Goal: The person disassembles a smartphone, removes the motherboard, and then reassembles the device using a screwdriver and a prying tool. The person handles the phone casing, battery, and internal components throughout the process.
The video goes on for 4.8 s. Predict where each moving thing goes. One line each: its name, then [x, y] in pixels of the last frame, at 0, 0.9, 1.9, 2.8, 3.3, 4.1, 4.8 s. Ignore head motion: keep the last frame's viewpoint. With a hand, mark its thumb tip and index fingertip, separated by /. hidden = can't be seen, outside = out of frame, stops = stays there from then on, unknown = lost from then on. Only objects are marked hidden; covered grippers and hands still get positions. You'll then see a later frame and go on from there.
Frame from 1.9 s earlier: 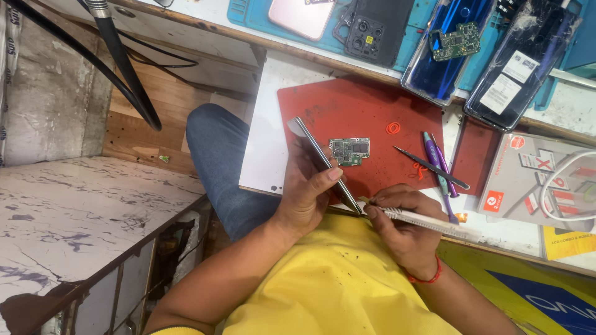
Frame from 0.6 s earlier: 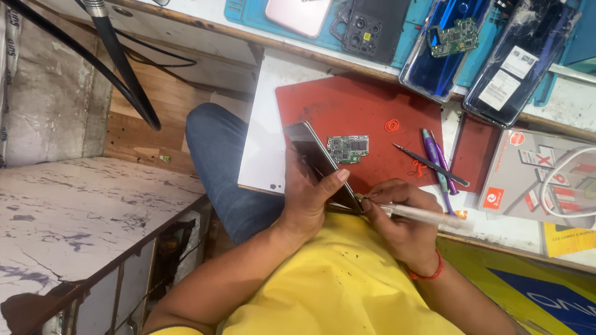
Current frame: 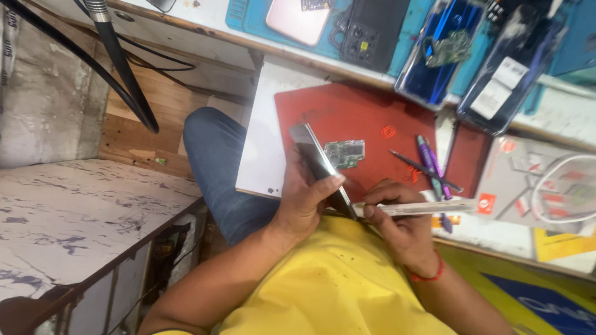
smartphone with black screen and open back: [325, 171] [329, 175] [258, 181] [273, 195] [278, 188] [310, 159] [320, 162]
white-handled prying tool: [417, 207] [441, 176] [404, 179] [409, 174] [411, 176] [435, 179] [398, 227]
left hand: [339, 181]/[322, 147] [343, 186]/[336, 147] [307, 187]/[241, 163] [323, 195]/[252, 186] [327, 181]/[258, 169] [316, 163]/[321, 129] [326, 166]/[328, 136]
right hand: [368, 211]/[369, 206] [464, 179]/[453, 160] [338, 183]/[343, 180] [347, 179]/[347, 178] [344, 180]/[348, 178] [424, 189]/[425, 177] [381, 234]/[363, 204]

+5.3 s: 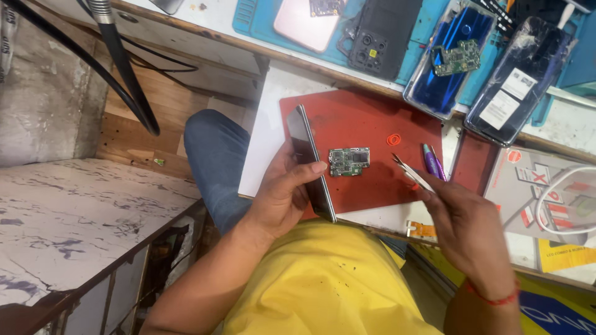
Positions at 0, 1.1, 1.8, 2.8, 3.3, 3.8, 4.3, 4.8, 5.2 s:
smartphone with black screen and open back: [312, 163] [317, 166] [308, 164] [307, 165] [300, 159] [302, 170] [309, 168] [307, 165] [310, 163]
white-handled prying tool: [425, 183] [421, 192] [423, 213] [432, 228] [415, 198] [425, 233] [426, 224] [424, 230] [444, 211]
left hand: [318, 167]/[319, 133] [323, 171]/[319, 128] [324, 175]/[295, 139] [331, 174]/[299, 150] [326, 168]/[292, 138] [332, 181]/[297, 152] [326, 177]/[301, 151] [326, 175]/[303, 150] [334, 171]/[306, 137]
right hand: [427, 194]/[424, 177] [392, 191]/[393, 185] [367, 206]/[382, 199] [365, 196]/[387, 204] [353, 189]/[365, 190] [364, 202]/[380, 208] [365, 209]/[382, 210] [361, 205]/[379, 209] [387, 183]/[404, 192]

